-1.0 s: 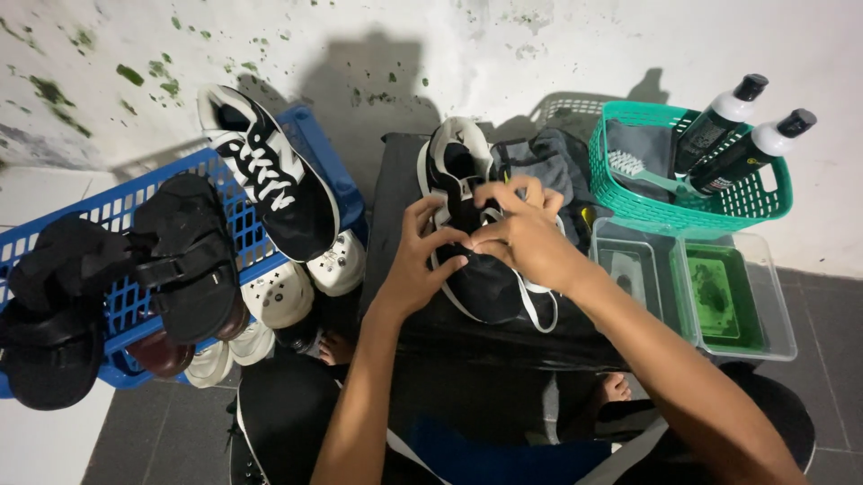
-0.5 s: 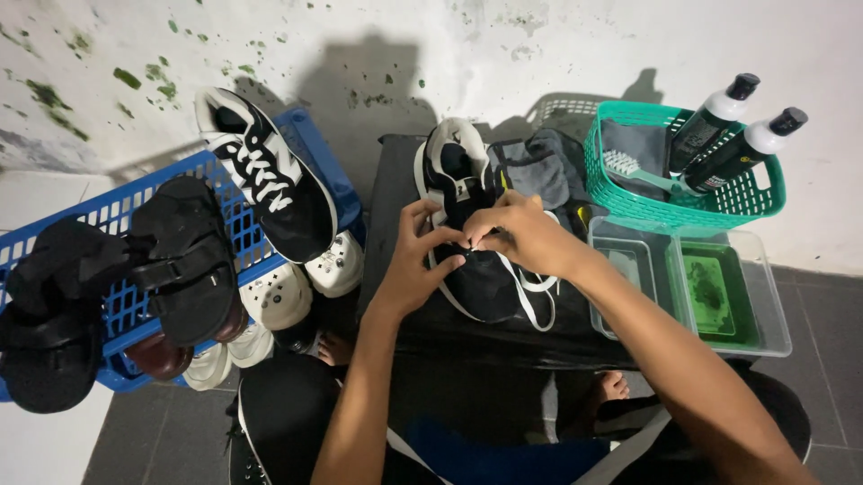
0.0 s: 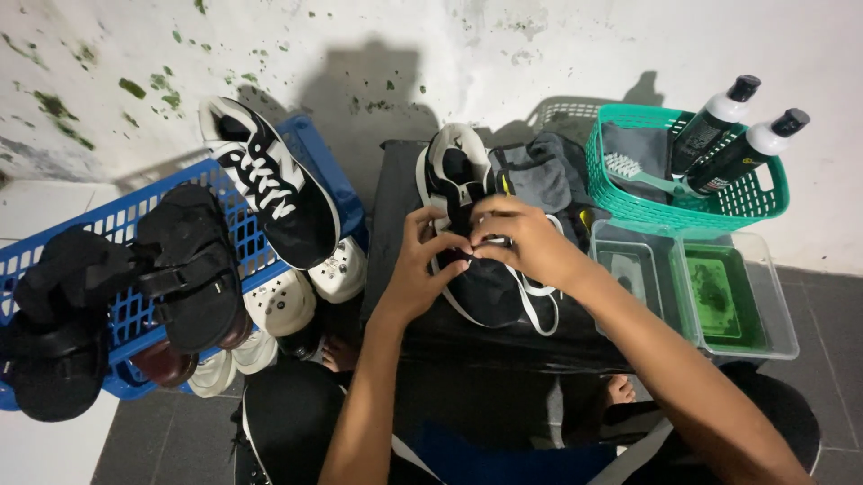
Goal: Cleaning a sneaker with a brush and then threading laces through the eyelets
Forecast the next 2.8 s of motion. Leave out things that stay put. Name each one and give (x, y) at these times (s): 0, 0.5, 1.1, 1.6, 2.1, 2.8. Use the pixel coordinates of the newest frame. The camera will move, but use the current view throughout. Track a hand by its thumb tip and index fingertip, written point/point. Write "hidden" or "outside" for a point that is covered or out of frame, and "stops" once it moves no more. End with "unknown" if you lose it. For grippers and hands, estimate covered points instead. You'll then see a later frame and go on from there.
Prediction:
white shoelace: (537, 296) (539, 295) (547, 284) (560, 252) stops
left hand: (468, 262)/(466, 249) (470, 262)/(465, 245) (479, 260)/(465, 260) stops
right hand: (471, 251)/(476, 247) (474, 256)/(473, 257) (479, 254)/(482, 246) (475, 270)/(489, 255) (472, 259)/(481, 249) (474, 257)/(480, 246)

